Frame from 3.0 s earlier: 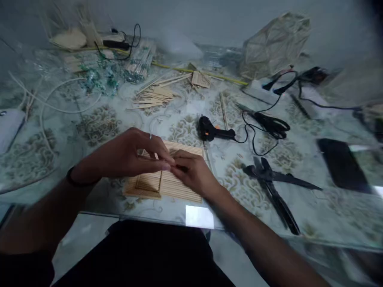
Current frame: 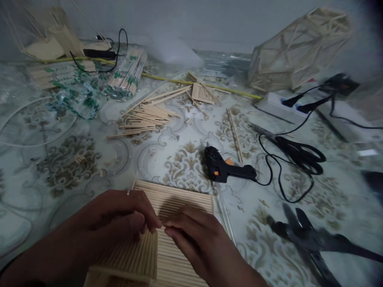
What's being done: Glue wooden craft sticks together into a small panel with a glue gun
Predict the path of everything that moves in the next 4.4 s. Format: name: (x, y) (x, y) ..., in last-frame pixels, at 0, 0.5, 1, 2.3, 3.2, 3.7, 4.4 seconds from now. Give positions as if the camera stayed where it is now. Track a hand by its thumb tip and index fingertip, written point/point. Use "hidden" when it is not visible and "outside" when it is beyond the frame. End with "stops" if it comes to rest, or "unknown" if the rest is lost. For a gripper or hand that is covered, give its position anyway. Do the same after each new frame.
left hand: (148, 222)/(155, 233) (152, 213)/(145, 215) (139, 204)/(144, 209) (137, 223)/(151, 218) (145, 211)/(142, 211) (141, 200)/(135, 207) (141, 192)/(138, 194)
right hand: (166, 228)/(163, 236) (169, 216)/(163, 227) (141, 216)/(144, 216) (149, 210)/(156, 214) (170, 204)/(178, 232) (148, 228)/(142, 243) (137, 285)/(159, 262)

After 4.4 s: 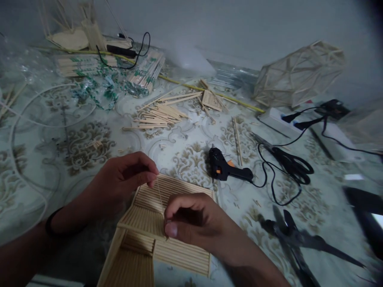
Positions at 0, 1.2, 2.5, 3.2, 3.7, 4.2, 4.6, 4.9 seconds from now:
left hand: (157, 175)/(154, 177) (158, 181)/(158, 188) (163, 187)/(170, 189) (153, 178)/(157, 189) (160, 182)/(162, 190) (161, 186)/(164, 194) (159, 184)/(173, 187) (161, 184)/(174, 183)
right hand: (158, 241)/(170, 233) (158, 223)/(164, 232) (159, 189)/(163, 200) (170, 183)/(165, 188) (165, 199)/(155, 198) (153, 202)/(157, 203) (165, 186)/(164, 196) (168, 185)/(170, 196)

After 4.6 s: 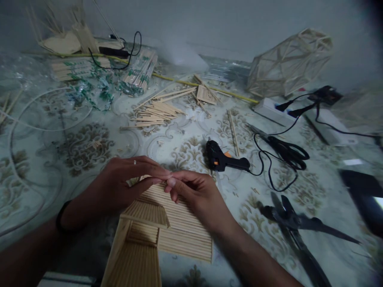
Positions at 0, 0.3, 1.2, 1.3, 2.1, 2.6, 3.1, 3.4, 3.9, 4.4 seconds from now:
black hot glue gun: (223, 159) (223, 159) (223, 159) (223, 159) (223, 159) (223, 159) (223, 159) (223, 159) (217, 156) (259, 147)
right hand: (163, 179)/(164, 189) (166, 178)/(169, 189) (165, 217)/(162, 220) (164, 217)/(162, 223) (160, 175)/(164, 179) (152, 177)/(152, 169) (148, 173)/(137, 159) (192, 153)/(183, 147) (225, 167)/(218, 153) (243, 157)/(242, 158)

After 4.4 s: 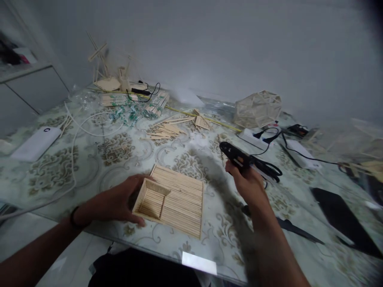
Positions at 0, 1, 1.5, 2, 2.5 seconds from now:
wooden stick model with base and walls: (171, 200) (173, 184) (172, 188) (171, 192) (170, 193)
black hot glue gun: (236, 157) (205, 196) (200, 198) (201, 200) (206, 197)
left hand: (141, 225)/(154, 182) (161, 158)/(161, 170) (159, 157)/(165, 170) (157, 162)/(168, 165) (154, 167)/(167, 163)
right hand: (226, 163)/(227, 165) (194, 200)/(191, 192) (195, 198)/(189, 197) (199, 199)/(193, 196) (204, 195)/(195, 190)

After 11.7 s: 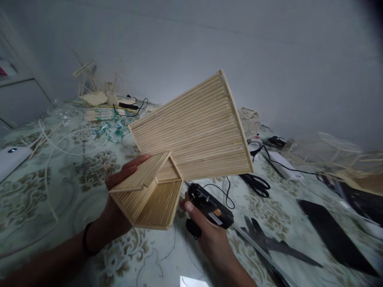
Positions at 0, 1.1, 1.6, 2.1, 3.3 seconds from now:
wooden stick model with base and walls: (177, 155) hidden (97, 118) (118, 139) (158, 183)
black hot glue gun: (208, 207) (196, 191) (200, 196) stops
right hand: (186, 203)/(183, 201) (193, 200)/(193, 193) (154, 167)/(152, 166) unknown

